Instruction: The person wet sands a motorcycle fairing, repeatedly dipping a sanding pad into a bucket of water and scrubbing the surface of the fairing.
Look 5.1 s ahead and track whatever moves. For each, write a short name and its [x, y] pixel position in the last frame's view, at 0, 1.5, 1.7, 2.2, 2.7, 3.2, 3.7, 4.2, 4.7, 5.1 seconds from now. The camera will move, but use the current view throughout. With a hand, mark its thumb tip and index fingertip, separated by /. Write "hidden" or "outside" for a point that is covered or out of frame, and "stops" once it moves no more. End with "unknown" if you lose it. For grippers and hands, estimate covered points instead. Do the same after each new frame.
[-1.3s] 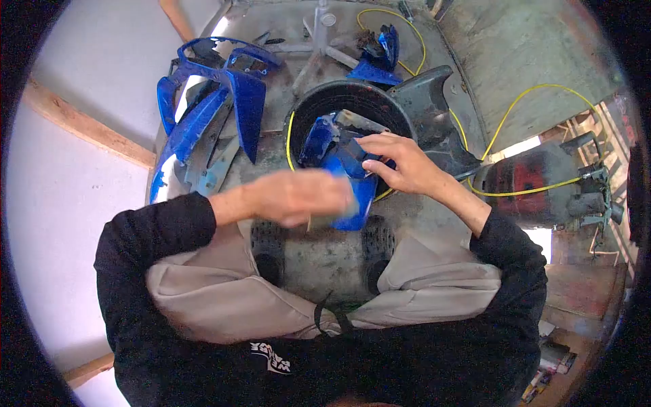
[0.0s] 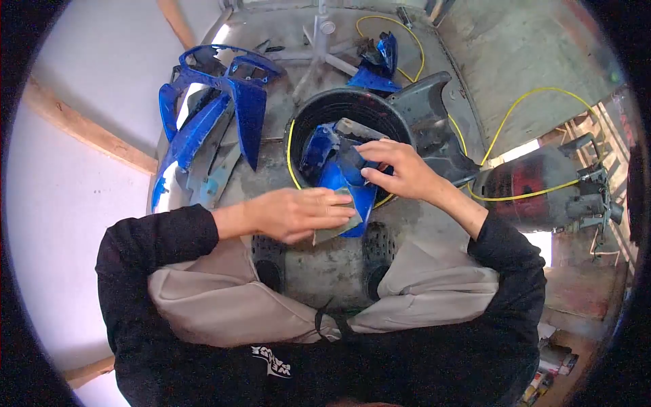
blue motorcycle fender: [344, 173] [346, 186] [346, 183] [348, 185] [348, 182] [349, 184] [354, 180] [352, 189] [359, 189] [357, 181]
sanding pad: [335, 218] [336, 200] [339, 198] [331, 194] [353, 209] [348, 199] [355, 189] [352, 220] [347, 185] [367, 205]
left hand: [310, 221]/[348, 208] [334, 218]/[333, 202] [336, 216]/[335, 198] [330, 207]/[329, 192] [347, 214]/[348, 204] [346, 216]/[344, 203] [353, 208]/[351, 196] [352, 227]/[349, 214] [350, 206]/[346, 189] [363, 218]/[363, 205]

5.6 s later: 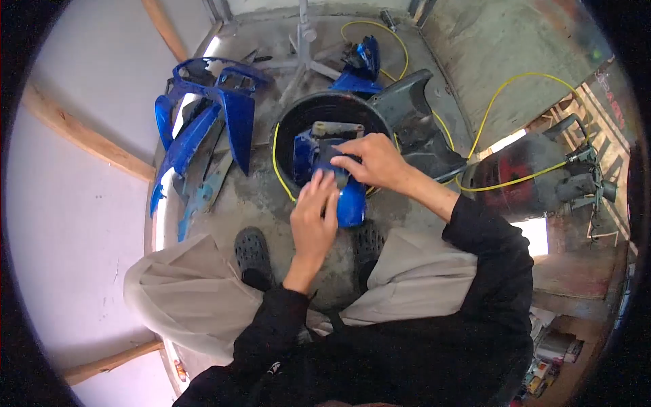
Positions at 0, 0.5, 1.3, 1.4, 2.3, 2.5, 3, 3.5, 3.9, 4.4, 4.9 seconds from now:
blue motorcycle fender: [340, 175] [320, 172] [338, 180] [339, 179] [339, 179] [335, 175] [340, 179] [334, 177] [341, 171] [350, 160] [350, 165]
sanding pad: [338, 179] [333, 202] [323, 175] [325, 182] [325, 168] [337, 200] [326, 167] [317, 194] [327, 177] [340, 139] [346, 187]
left hand: [336, 194]/[333, 181] [345, 216]/[346, 203] [321, 189]/[316, 173] [324, 195]/[319, 179] [324, 185]/[320, 166] [339, 216]/[337, 198] [325, 185]/[321, 166] [314, 207]/[316, 195] [320, 193]/[326, 180] [330, 148]/[335, 143] [344, 201]/[343, 186]
right hand: [335, 163]/[338, 152] [331, 164]/[336, 156] [337, 163]/[335, 151] [338, 163]/[334, 152] [337, 165]/[338, 149] [336, 165]/[337, 151] [337, 165]/[339, 152] [339, 160]/[337, 147] [351, 151]/[350, 145] [374, 142]/[368, 142] [368, 147]/[359, 140]

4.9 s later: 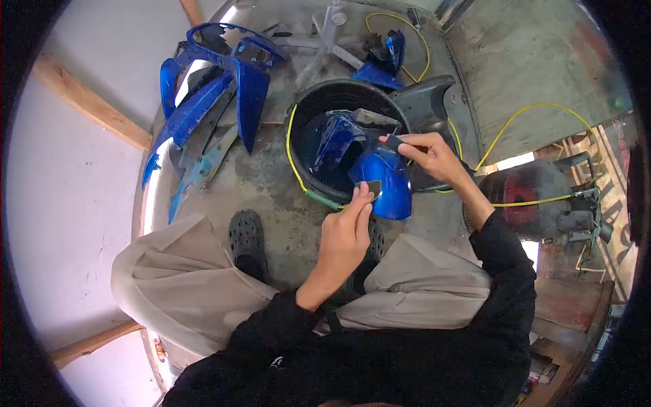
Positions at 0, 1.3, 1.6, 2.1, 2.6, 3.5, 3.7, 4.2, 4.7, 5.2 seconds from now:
sanding pad: [371, 189] [373, 180] [365, 172] [367, 143] [340, 163] [351, 162] [354, 172] [364, 172] [355, 182] [361, 159]
left hand: [368, 204]/[368, 187] [366, 192]/[368, 174] [361, 180]/[362, 167] [360, 159]/[362, 145] [345, 158]/[341, 157] [356, 168]/[364, 151] [358, 179]/[365, 163] [359, 174]/[367, 156] [357, 180]/[363, 163] [357, 162]/[364, 143]

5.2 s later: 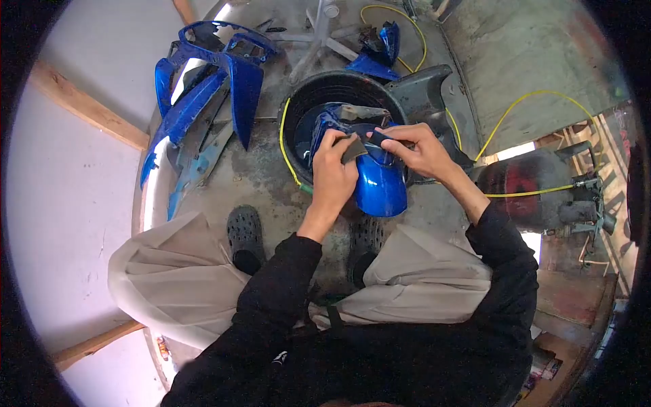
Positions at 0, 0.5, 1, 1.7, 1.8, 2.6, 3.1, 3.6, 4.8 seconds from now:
blue motorcycle fender: [371, 163] [373, 161] [375, 162] [372, 161] [372, 163] [371, 162] [367, 152] [380, 90] [355, 122]
sanding pad: [353, 150] [359, 177] [357, 169] [353, 168] [356, 147] [349, 148] [295, 119] hidden [362, 85]
left hand: [350, 153]/[356, 133] [354, 178]/[362, 157] [352, 171]/[359, 149] [351, 171]/[355, 150] [352, 152]/[357, 131] [357, 152]/[355, 140] [305, 117]/[298, 115] [311, 152]/[310, 144] [362, 79]/[367, 78]
right hand: [382, 147]/[378, 134] [383, 146]/[378, 132] [382, 147]/[378, 134] [382, 147]/[378, 135] [382, 147]/[379, 136] [384, 147]/[380, 136] [390, 133]/[388, 128] [414, 74]/[408, 86] [384, 100]/[387, 106]

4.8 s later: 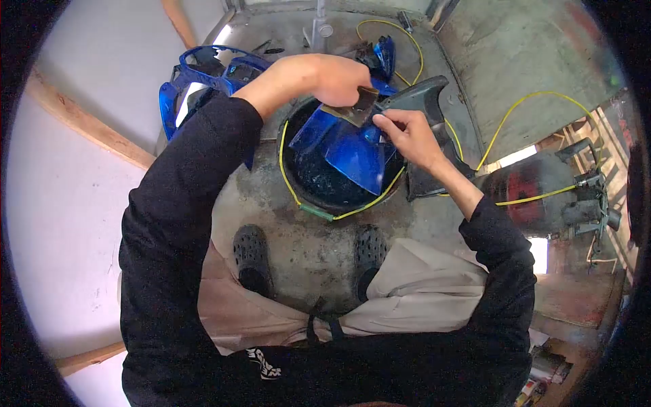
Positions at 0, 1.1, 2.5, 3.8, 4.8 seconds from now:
blue motorcycle fender: [349, 142] [364, 115] [358, 125] [362, 134] [354, 160]
sanding pad: [352, 107] [322, 172] [308, 147] [334, 121] [324, 119]
left hand: [351, 101]/[357, 100] [320, 170]/[318, 172] [306, 146]/[305, 146] [336, 123]/[328, 124] [318, 116]/[324, 111]
right hand: [375, 119]/[380, 124] [394, 98]/[393, 105] [377, 101]/[380, 97] [376, 106]/[374, 103] [361, 131]/[369, 124]

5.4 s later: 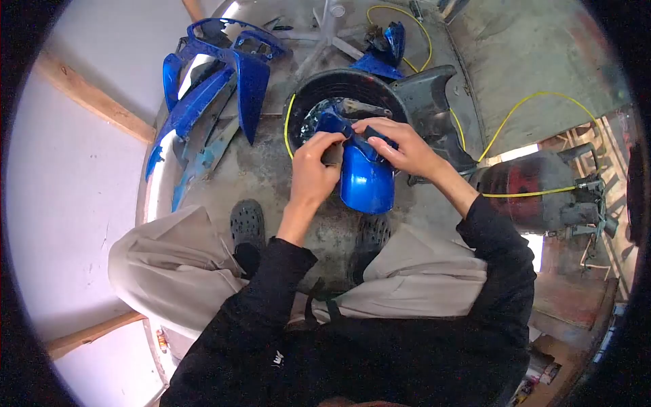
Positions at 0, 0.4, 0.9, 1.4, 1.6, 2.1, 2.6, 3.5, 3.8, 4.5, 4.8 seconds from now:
sanding pad: [332, 154] [342, 175] [361, 171] [355, 160] [355, 162] [355, 161] [315, 140] [306, 139] [323, 142] [350, 162] [361, 167]
left hand: [341, 149]/[342, 135] [342, 181]/[353, 157] [365, 168]/[362, 161] [359, 158]/[358, 153] [357, 154]/[354, 150] [355, 161]/[356, 151] [326, 148]/[316, 135] [321, 143]/[324, 129] [336, 147]/[333, 133] [342, 164]/[358, 148] [356, 169]/[365, 156]

